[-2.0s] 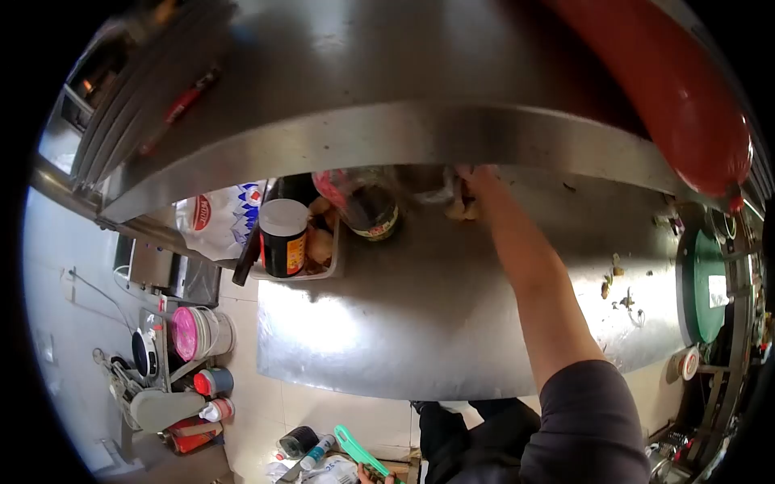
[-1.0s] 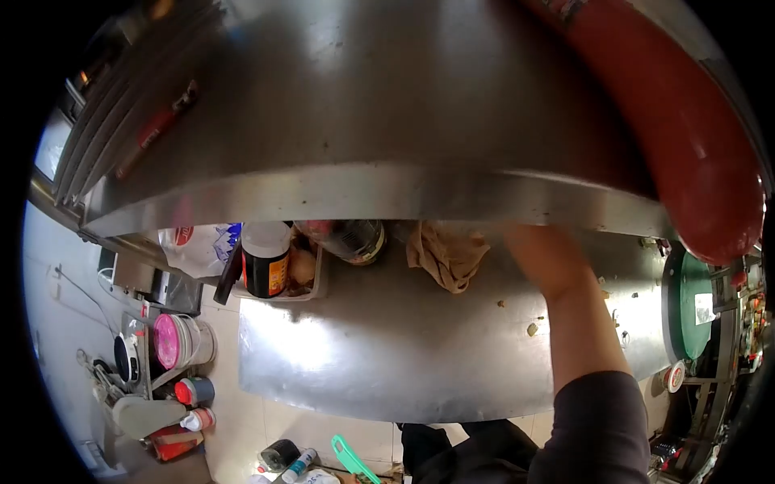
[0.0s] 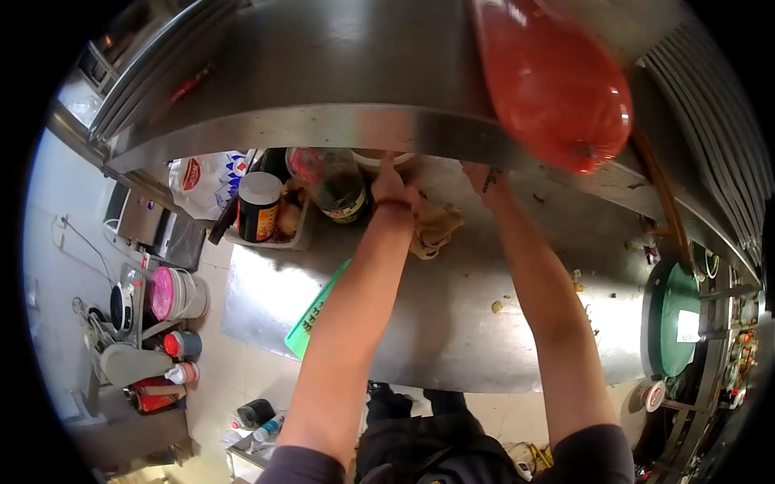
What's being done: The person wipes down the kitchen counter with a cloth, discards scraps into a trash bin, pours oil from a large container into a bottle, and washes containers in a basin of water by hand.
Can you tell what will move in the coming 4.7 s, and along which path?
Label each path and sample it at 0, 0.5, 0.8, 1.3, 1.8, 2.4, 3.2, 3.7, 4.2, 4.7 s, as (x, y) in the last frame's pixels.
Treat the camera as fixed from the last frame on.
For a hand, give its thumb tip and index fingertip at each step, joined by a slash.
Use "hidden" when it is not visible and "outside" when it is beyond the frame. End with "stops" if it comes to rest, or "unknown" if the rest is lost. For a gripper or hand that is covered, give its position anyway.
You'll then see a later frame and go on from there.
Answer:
beige cloth: (436, 227) (436, 227) (436, 227) (436, 227) (436, 227) (415, 182) (500, 185) (468, 277) (540, 262) (345, 319)
green plastic grater: (315, 315) (315, 315) (315, 315) (315, 315) (315, 315) (315, 315) (338, 302) (295, 357) (292, 375) (265, 366)
clear plastic bag: (462, 200) (479, 200) (488, 207) (523, 208) (635, 256) (631, 251) stops
round translucent plastic tub: (383, 161) (426, 178) (444, 191) (454, 190) (409, 177) (401, 166) (390, 153) stops
left hand: (394, 157)/(398, 161) (398, 148)/(399, 147) (423, 165)/(422, 158) (422, 161)/(426, 157) (384, 150)/(383, 147) (399, 171)/(394, 165) (329, 352)/(307, 313) (298, 410)/(261, 372) (295, 427)/(256, 392) (271, 417)/(237, 381)
right hand: (461, 162)/(465, 158) (543, 181)/(546, 178) (556, 184)/(554, 181) (581, 211)/(578, 207) (615, 271)/(637, 264) (499, 197)/(496, 183) (473, 170)/(476, 170) (435, 279)/(436, 260) (525, 216)/(532, 203) (316, 324)/(304, 303)

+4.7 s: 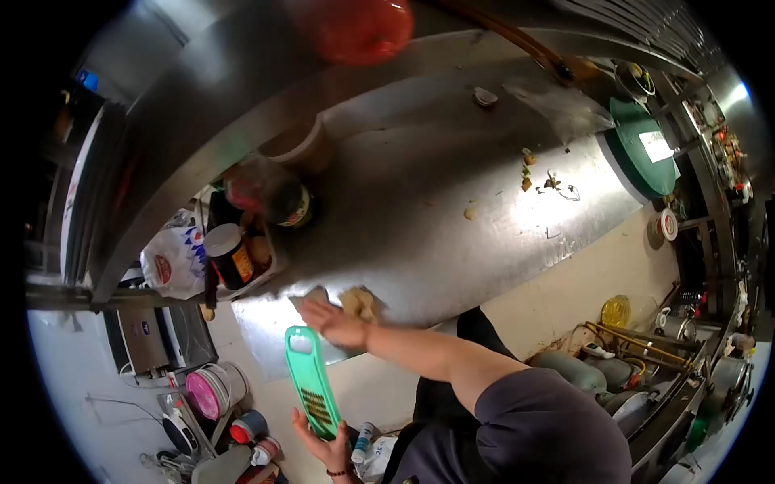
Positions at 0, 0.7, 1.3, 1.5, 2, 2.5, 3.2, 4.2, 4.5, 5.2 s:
beige cloth: (356, 306) (586, 188) (598, 131) (590, 104) (561, 134) (602, 207) (532, 213) (727, 178) (724, 192) (647, 181)
green plastic grater: (311, 381) (386, 248) (399, 244) (399, 244) (399, 244) (399, 244) (399, 244) (399, 244) (399, 244) hidden
clear plastic bag: (559, 109) (559, 109) (541, 134) (462, 205) (466, 366) (519, 305) (545, 288) (638, 190) (649, 118) (624, 116)
pile of vegetable scraps: (541, 178) (541, 178) (541, 178) (541, 178) (545, 184) (544, 209) (554, 240) (694, 180) (695, 120) hidden
left hand: (342, 420)/(297, 409) (449, 230)/(430, 193) (543, 124)/(542, 111) (503, 212)/(485, 198) (480, 369)/(473, 361) (535, 291)/(531, 279) (547, 273)/(554, 260) (697, 173)/(701, 175) (694, 115)/(698, 119) (664, 191)/(664, 198)
right hand: (332, 322)/(311, 311) (611, 166)/(611, 151) (600, 124)/(609, 111) (590, 103)/(592, 87) (555, 150)/(541, 140) (604, 196)/(593, 176) (546, 223)/(536, 227) (732, 187)/(729, 170) (733, 191)/(730, 182) (646, 180)/(644, 176)

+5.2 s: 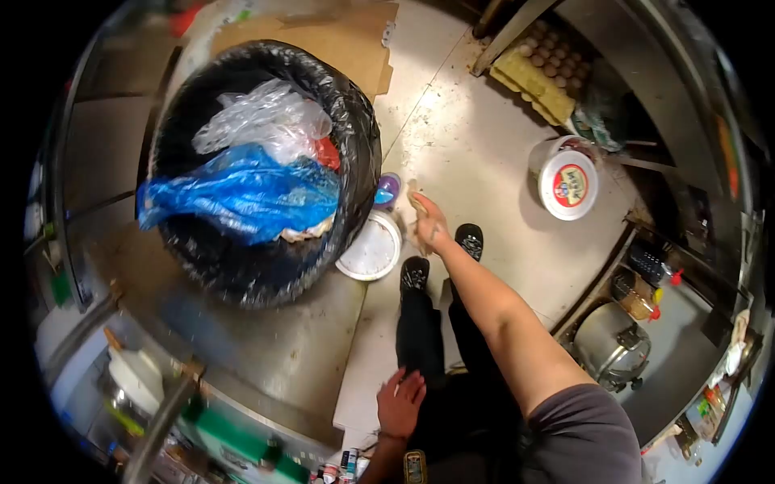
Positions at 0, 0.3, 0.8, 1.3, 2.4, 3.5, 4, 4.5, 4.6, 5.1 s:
beige cloth: (418, 224) (384, 205) (425, 191) (515, 167) hidden hidden hidden hidden hidden hidden
left hand: (383, 384)/(405, 371) (389, 383)/(404, 371) (412, 370)/(409, 360) (440, 360)/(456, 333) unknown
right hand: (419, 212)/(414, 197) (377, 196)/(377, 190) (378, 198)/(379, 189) (527, 127)/(508, 125) unknown

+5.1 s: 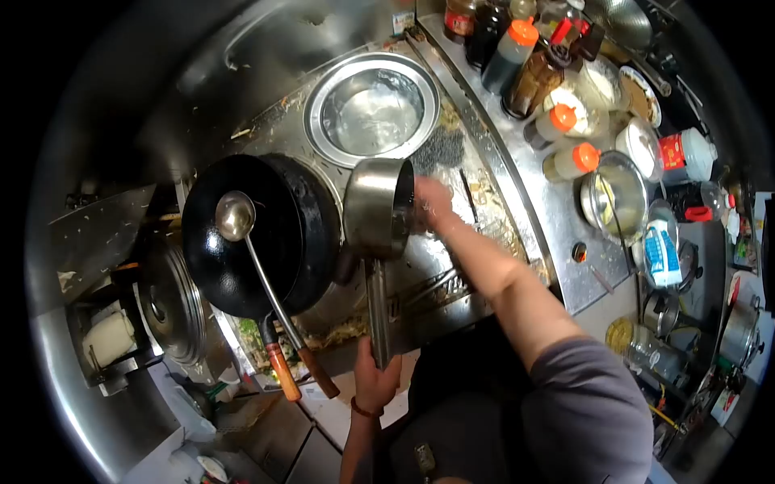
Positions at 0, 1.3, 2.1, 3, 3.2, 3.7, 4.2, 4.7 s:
beige cloth: (420, 215) hidden (423, 206) (423, 206) (423, 206) (423, 206) (411, 194) (427, 114)
steel saucepan-style water scoop: (379, 208) (437, 212) (318, 118) (328, 102) (296, 104) (234, 199) (251, 233) (251, 233)
amber plastic bottle: (534, 82) (534, 82) (473, 109) (390, 109) (383, 124) (373, 129) (354, 123) (367, 107)
small black bottle cap: (558, 54) (558, 54) (483, 80) (390, 87) (383, 111) (384, 104) (391, 146) hidden
left hand: (398, 355)/(386, 344) (373, 346)/(362, 327) (356, 250)/(349, 240) (366, 229)/(356, 222) (340, 247)/(337, 236) (275, 297)/(282, 277) (376, 237)/(380, 216) (365, 123)/(383, 106)
right hand: (413, 207)/(413, 199) (635, 244)/(631, 218) (478, 96)/(475, 65) (379, 102)/(382, 81) (378, 125)/(377, 101) (367, 120)/(377, 101) (407, 193)/(405, 167) (434, 105)/(431, 89)

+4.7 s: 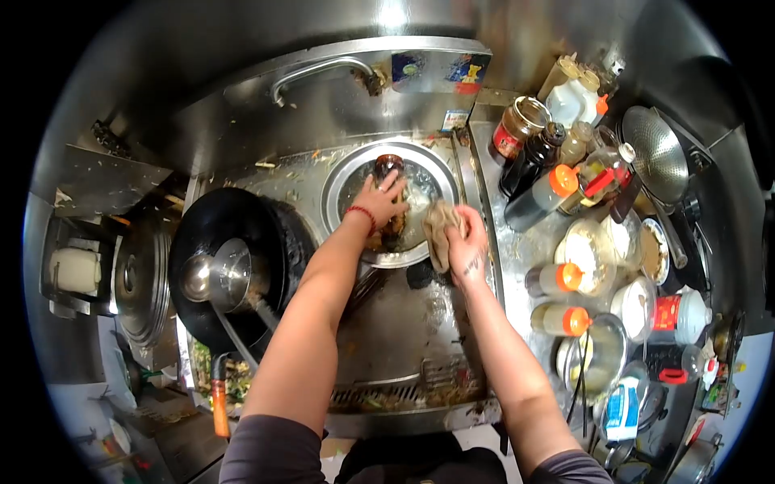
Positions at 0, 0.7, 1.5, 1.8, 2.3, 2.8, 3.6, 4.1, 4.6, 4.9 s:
beige cloth: (441, 230) (387, 163) (382, 187) (392, 188) (409, 188) (396, 211) (405, 231) (400, 230) (405, 220) (416, 244)
amber plastic bottle: (387, 200) (370, 202) (404, 198) (402, 194) (393, 193) (380, 185) (403, 195) (385, 199) (387, 204) (397, 216)
small black bottle cap: hidden hidden (408, 164) (408, 182) (428, 207) (421, 203) (431, 184) hidden hidden hidden
left hand: (380, 215)/(404, 204) (396, 208)/(380, 188) (412, 219)/(399, 197) (414, 211)/(406, 189) (409, 201)/(398, 186) (391, 188)/(383, 178) (414, 215)/(405, 183) (402, 199)/(394, 191) (404, 205)/(395, 198) (420, 225)/(403, 206)
right hand: (450, 229)/(452, 211) (373, 192)/(380, 156) (387, 173)/(387, 173) (388, 189)/(388, 176) (412, 198)/(412, 197) (400, 199)/(397, 191) (420, 175)/(413, 179) (404, 190)/(398, 192) (391, 183)/(394, 193) (405, 197)/(395, 206)

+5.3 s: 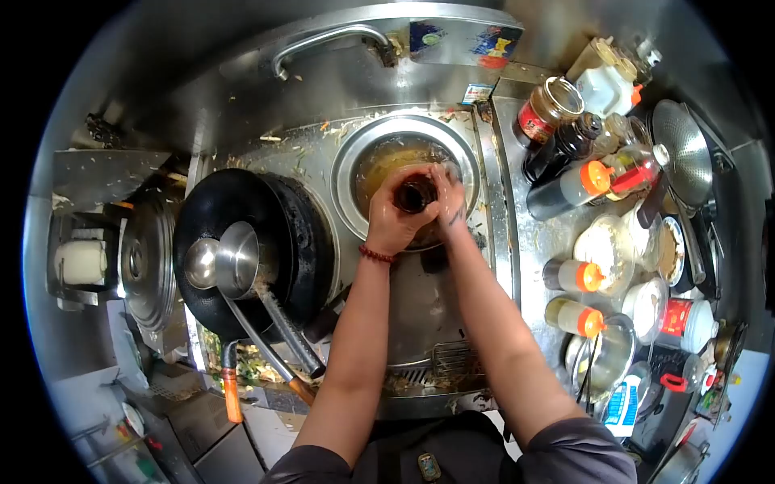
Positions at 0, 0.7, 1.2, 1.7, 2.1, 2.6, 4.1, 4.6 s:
amber plastic bottle: (414, 195) (390, 181) (385, 210) (385, 265) (397, 333) (422, 361) hidden (481, 381)
small black bottle cap: (452, 173) (422, 178) (421, 212) hidden hidden hidden hidden hidden
left hand: (438, 207)/(426, 174) (404, 166)/(389, 158) (399, 199)/(384, 183) (408, 269)/(378, 243) (428, 335)/(389, 298) (430, 356)/(406, 326) unknown
right hand: (437, 168)/(426, 167) (426, 188)/(428, 176) (416, 229)/(424, 189) (379, 165)/(384, 158) (440, 281)/(449, 271) (455, 412)/(448, 403) unknown

